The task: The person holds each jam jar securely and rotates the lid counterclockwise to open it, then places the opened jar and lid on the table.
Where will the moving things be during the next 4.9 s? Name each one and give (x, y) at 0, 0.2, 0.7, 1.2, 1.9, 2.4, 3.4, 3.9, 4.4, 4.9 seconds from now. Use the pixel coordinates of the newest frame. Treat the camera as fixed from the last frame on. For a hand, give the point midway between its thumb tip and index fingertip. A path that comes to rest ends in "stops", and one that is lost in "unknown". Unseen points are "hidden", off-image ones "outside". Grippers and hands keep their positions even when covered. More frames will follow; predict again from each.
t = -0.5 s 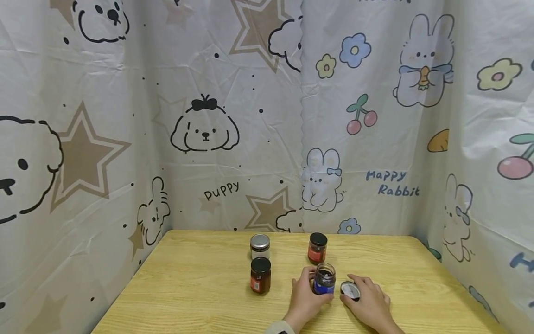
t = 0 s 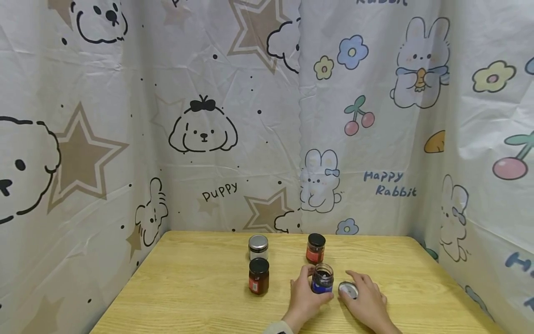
left hand: (323, 276) (322, 274) (323, 268) (323, 264) (316, 251) (306, 242) (269, 244) (261, 252) (258, 261) (261, 270)
right hand: (340, 277) (341, 273) (344, 267) (345, 260) (342, 258) (337, 254) (312, 247) (307, 245) (296, 244) (288, 249)

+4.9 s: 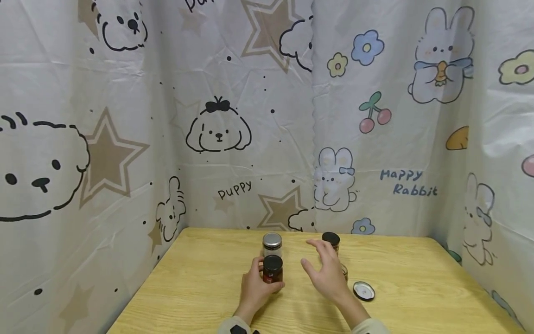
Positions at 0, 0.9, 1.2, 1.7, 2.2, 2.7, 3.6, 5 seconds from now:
red-labeled glass jam jar: (273, 276) (272, 276) (272, 276) (274, 273) (278, 266) (285, 258) (299, 253) (296, 253)
black jar lid with white inside: (273, 263) (272, 262) (273, 263) (276, 260) (281, 254) (294, 248) (313, 246) (311, 248)
left hand: (275, 268) (274, 269) (275, 270) (277, 267) (283, 261) (291, 254) (304, 250) (300, 250)
right hand: (302, 247) (296, 252) (296, 252) (299, 249) (306, 244) (314, 237) (308, 239) (307, 239)

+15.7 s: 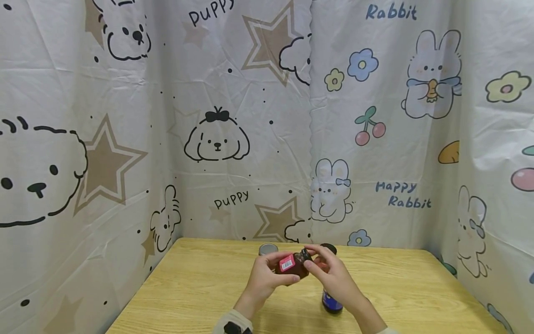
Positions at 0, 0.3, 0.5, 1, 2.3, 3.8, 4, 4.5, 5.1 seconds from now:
right hand: (302, 251) (301, 252) (301, 252) (301, 255) (302, 253) (306, 251) (307, 250) (310, 246) (312, 246)

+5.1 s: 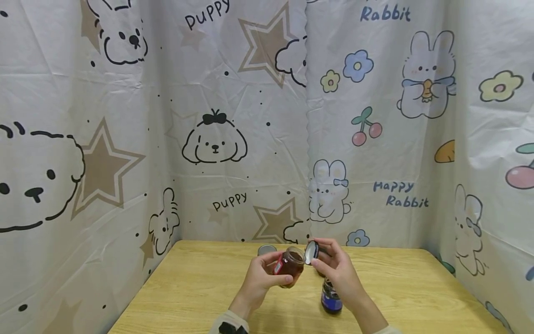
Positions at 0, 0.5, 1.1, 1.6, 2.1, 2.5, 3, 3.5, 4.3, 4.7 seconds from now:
red-labeled glass jam jar: (289, 268) (287, 268) (284, 266) (277, 264) (268, 265) (263, 274) (260, 284) stops
black jar lid with white inside: (311, 252) (309, 254) (305, 260) (304, 260) (298, 266) (290, 279) (291, 290) (291, 295) stops
left hand: (290, 261) (291, 262) (287, 259) (279, 258) (272, 258) (266, 267) (264, 276) stops
right hand: (310, 246) (310, 251) (303, 254) (299, 254) (293, 258) (285, 268) (284, 279) (284, 285) (287, 289) (287, 291)

